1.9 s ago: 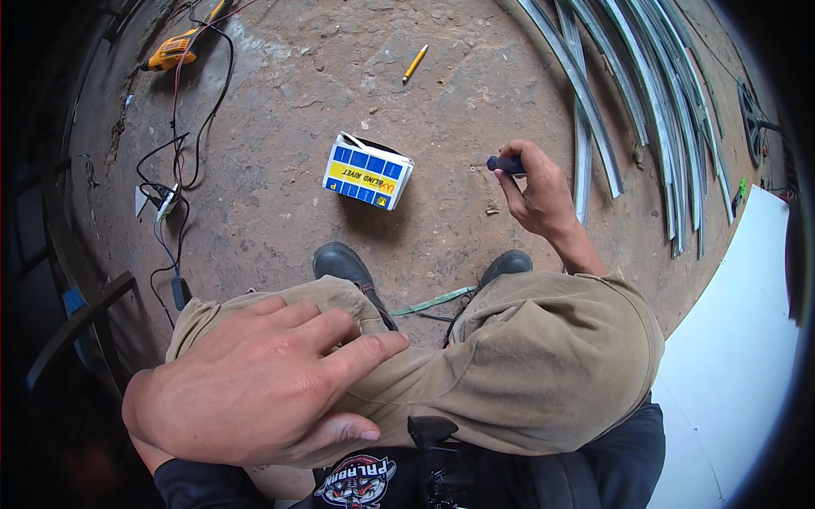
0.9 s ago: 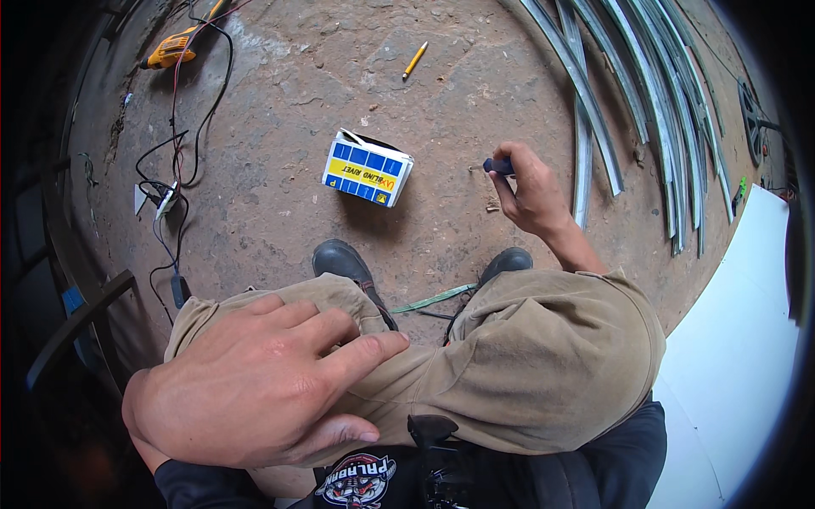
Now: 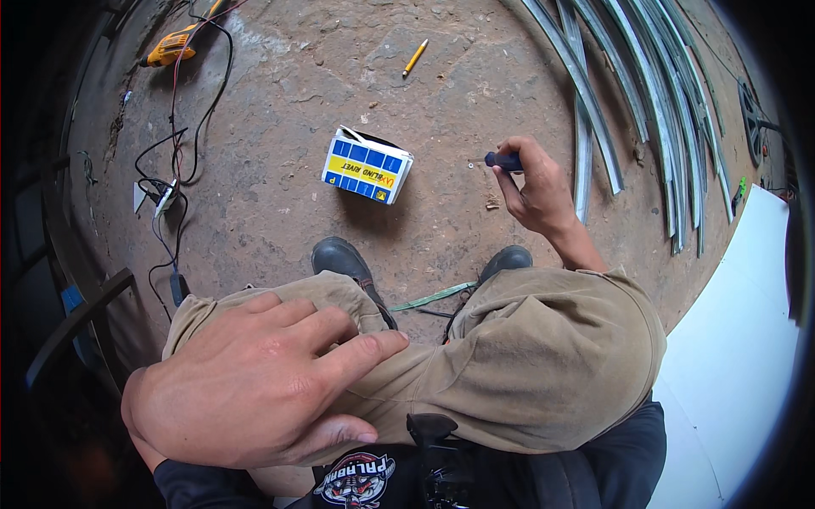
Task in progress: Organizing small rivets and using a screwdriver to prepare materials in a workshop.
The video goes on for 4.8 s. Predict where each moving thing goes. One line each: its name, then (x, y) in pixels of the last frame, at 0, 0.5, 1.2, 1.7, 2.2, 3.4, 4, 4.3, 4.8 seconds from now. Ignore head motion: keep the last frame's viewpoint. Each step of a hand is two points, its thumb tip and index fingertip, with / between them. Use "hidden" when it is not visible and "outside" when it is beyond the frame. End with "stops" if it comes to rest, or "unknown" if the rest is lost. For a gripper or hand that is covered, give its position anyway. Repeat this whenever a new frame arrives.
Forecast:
blue-handled screwdriver: (499, 160) (499, 159) (498, 162) (500, 161) (500, 161) (474, 176) (488, 167) (484, 171) (473, 180)
right hand: (500, 166)/(505, 149) (500, 167)/(504, 148) (499, 167)/(502, 151) (500, 167)/(505, 148) (503, 167)/(506, 148) (477, 184)/(484, 164) (490, 174)/(494, 156) (487, 178)/(488, 162) (477, 186)/(479, 171)

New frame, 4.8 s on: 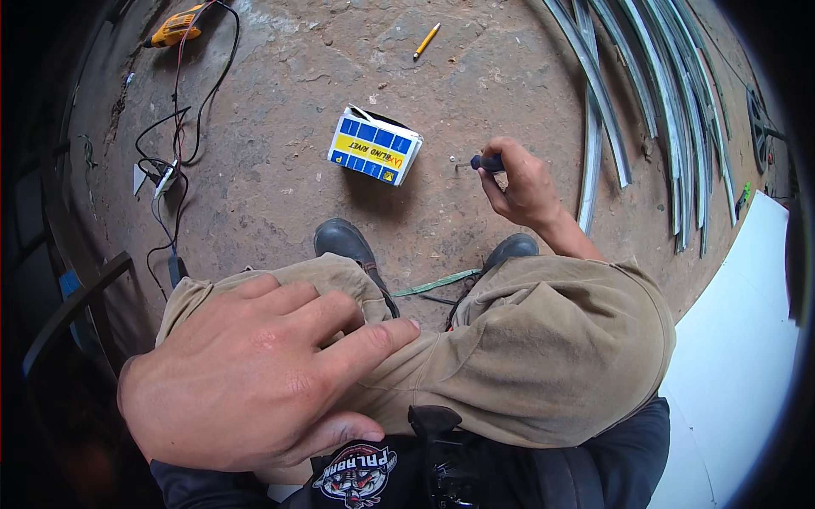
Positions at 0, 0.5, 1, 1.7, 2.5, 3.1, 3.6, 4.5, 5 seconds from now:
blue-handled screwdriver: (483, 163) (477, 163) (495, 151) (492, 152) (480, 160) (494, 162) (491, 163) (552, 174) (529, 175)
left hand: (381, 441)/(409, 328) (383, 442)/(408, 327) (379, 443)/(404, 328) (377, 442)/(406, 326) (375, 413)/(383, 307) (213, 93)/(214, 87) (217, 97)/(217, 98) (470, 148)/(468, 147) (454, 145)/(461, 137)
right hand: (486, 170)/(489, 153) (480, 170)/(484, 157) (493, 158)/(503, 143) (493, 160)/(500, 144) (486, 168)/(488, 153) (500, 173)/(509, 154) (494, 175)/(502, 156) (551, 184)/(573, 168) (526, 184)/(541, 169)

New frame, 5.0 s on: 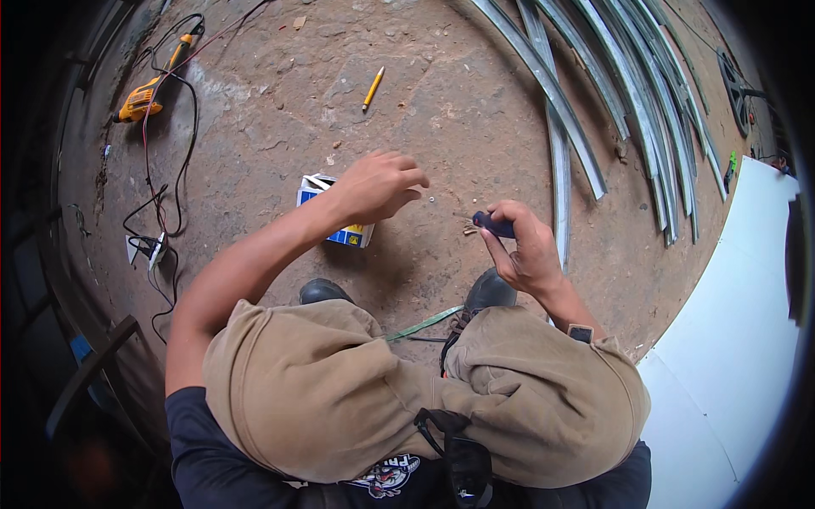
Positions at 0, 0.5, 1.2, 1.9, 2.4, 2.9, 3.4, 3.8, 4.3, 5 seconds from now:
blue-handled screwdriver: (488, 223) (456, 211) (444, 211) (446, 213) (453, 210) (452, 219) (451, 215) (458, 201) (452, 211) (454, 212)
left hand: (415, 196)/(421, 187) (345, 317)/(345, 308) (347, 318)/(345, 309) stops
right hand: (487, 231)/(498, 215) (461, 217)/(462, 204) (448, 218)/(448, 207) (452, 220)/(451, 207) (457, 218)/(460, 200) (458, 225)/(456, 213) (455, 226)/(453, 209) (462, 207)/(464, 193) (453, 216)/(453, 203) (454, 216)/(452, 204)

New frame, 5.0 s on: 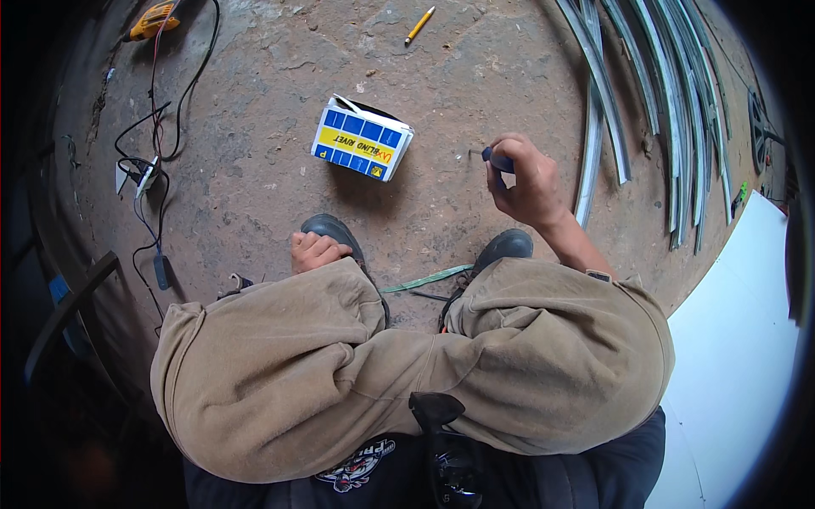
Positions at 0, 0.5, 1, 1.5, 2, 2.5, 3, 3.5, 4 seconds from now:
blue-handled screwdriver: (494, 157) (476, 169) (450, 178) (465, 165) (474, 165) (474, 167) (479, 164) (466, 169) (481, 166)
right hand: (491, 162)/(496, 146) (479, 176)/(487, 157) (455, 185)/(454, 171) (467, 175)/(470, 160) (475, 172)/(481, 157) (475, 175)/(480, 160) (480, 171)/(486, 158) (468, 177)/(471, 164) (483, 172)/(488, 159)

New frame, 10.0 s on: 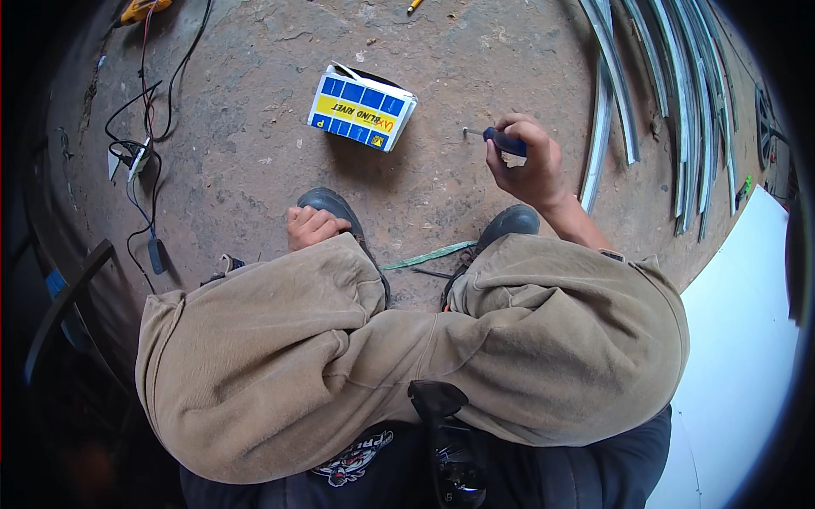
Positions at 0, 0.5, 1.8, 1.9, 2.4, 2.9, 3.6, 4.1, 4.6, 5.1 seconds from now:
blue-handled screwdriver: (498, 137) (510, 127) (505, 131) (502, 137) (510, 128) (516, 130) (533, 143) (531, 148) (511, 142) (526, 137)
right hand: (493, 141)/(512, 123) (503, 134)/(526, 115) (499, 137)/(518, 121) (496, 138)/(514, 124) (500, 135)/(524, 118) (507, 136)/(530, 115) (526, 145)/(550, 127) (519, 149)/(547, 135) (501, 147)/(520, 128) (512, 141)/(542, 125)

